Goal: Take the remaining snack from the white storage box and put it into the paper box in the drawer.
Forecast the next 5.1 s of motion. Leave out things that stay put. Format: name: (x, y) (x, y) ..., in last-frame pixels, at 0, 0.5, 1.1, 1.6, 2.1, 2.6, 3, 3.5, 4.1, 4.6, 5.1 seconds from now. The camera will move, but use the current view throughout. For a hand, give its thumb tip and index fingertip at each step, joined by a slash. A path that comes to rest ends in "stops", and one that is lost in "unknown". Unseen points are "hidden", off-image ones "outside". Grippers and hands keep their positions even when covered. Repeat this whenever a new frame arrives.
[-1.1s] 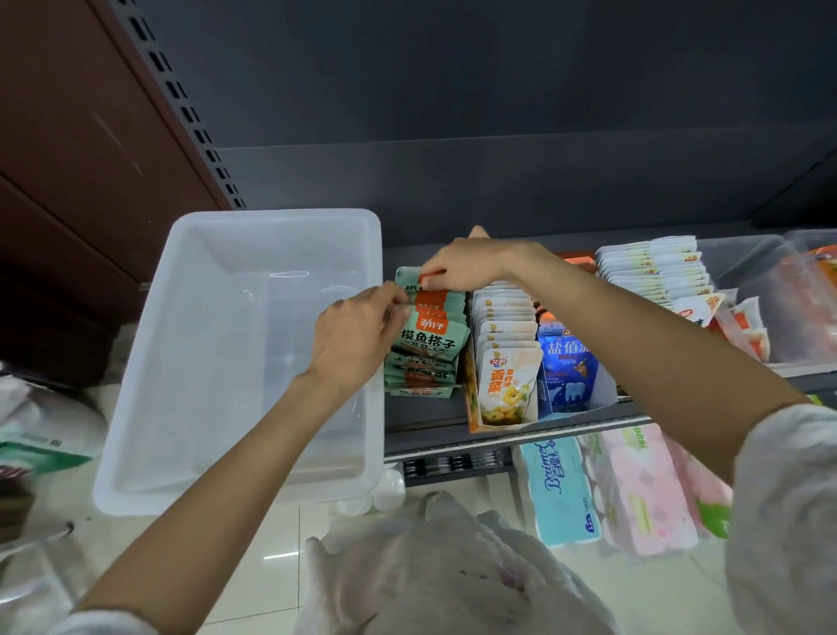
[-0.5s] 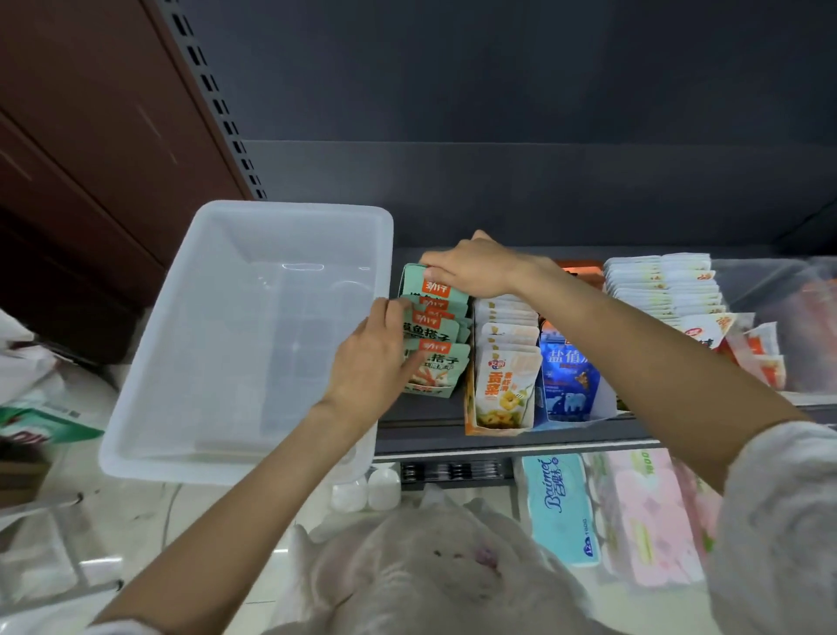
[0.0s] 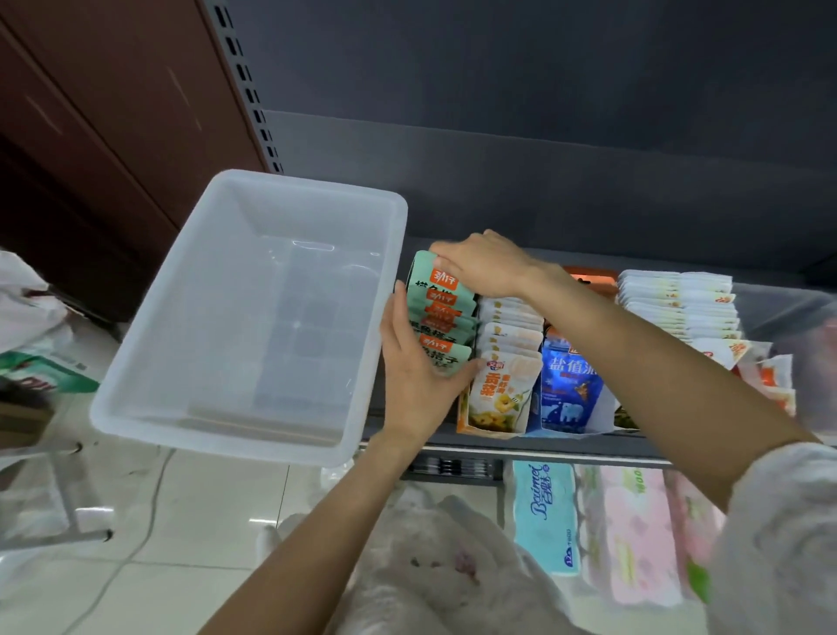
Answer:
left hand: (485, 352)/(400, 281) (475, 327)/(420, 281) (471, 319)/(419, 274) (431, 315)/(408, 278) (422, 307)/(405, 276) (423, 334)/(413, 311) (419, 322)/(409, 299) (399, 340)/(400, 330) (409, 317)/(411, 316) (421, 332)/(410, 305) (421, 331)/(404, 297)
right hand: (435, 251)/(447, 266) (436, 249)/(444, 265) (499, 227)/(490, 205) (440, 320)/(460, 267) (479, 332)/(485, 283) (472, 364)/(474, 347) (465, 354)/(460, 334) (452, 371)/(458, 365) (452, 335)/(462, 311) (466, 351)/(474, 304) (461, 355)/(472, 303)

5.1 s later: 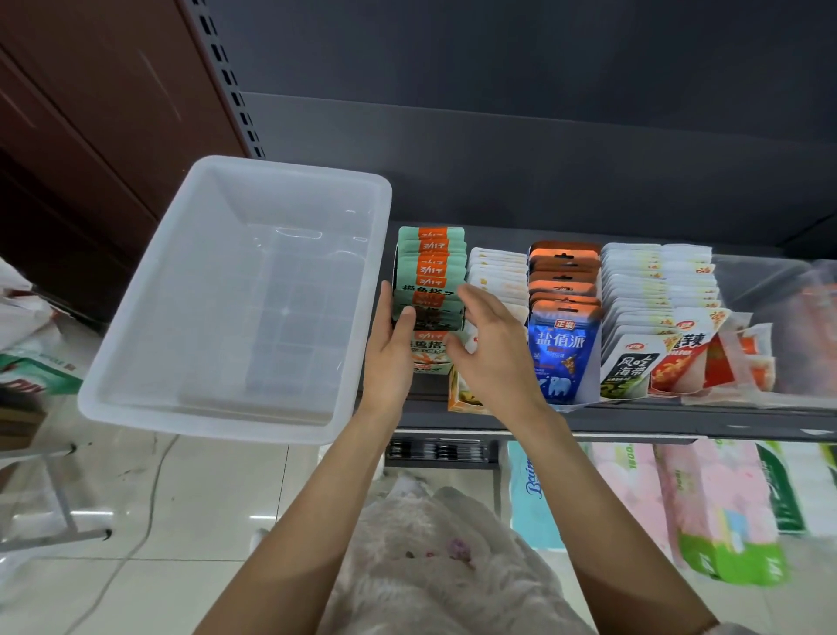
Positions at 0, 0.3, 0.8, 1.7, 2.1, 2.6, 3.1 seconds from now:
row of green snack packets: (430, 296) (431, 298) (430, 299) (424, 321) stops
left hand: (407, 308)/(390, 277) (407, 307)/(391, 276) (401, 287)/(410, 270) (380, 378)/(375, 346) (420, 420)/(425, 372) (414, 403)/(418, 398) (427, 418)/(431, 409)
right hand: (448, 331)/(458, 279) (457, 338)/(453, 278) (458, 319)/(464, 264) (508, 407)/(530, 380) (476, 426)/(476, 396) (481, 408)/(479, 398) (490, 410)/(487, 397)

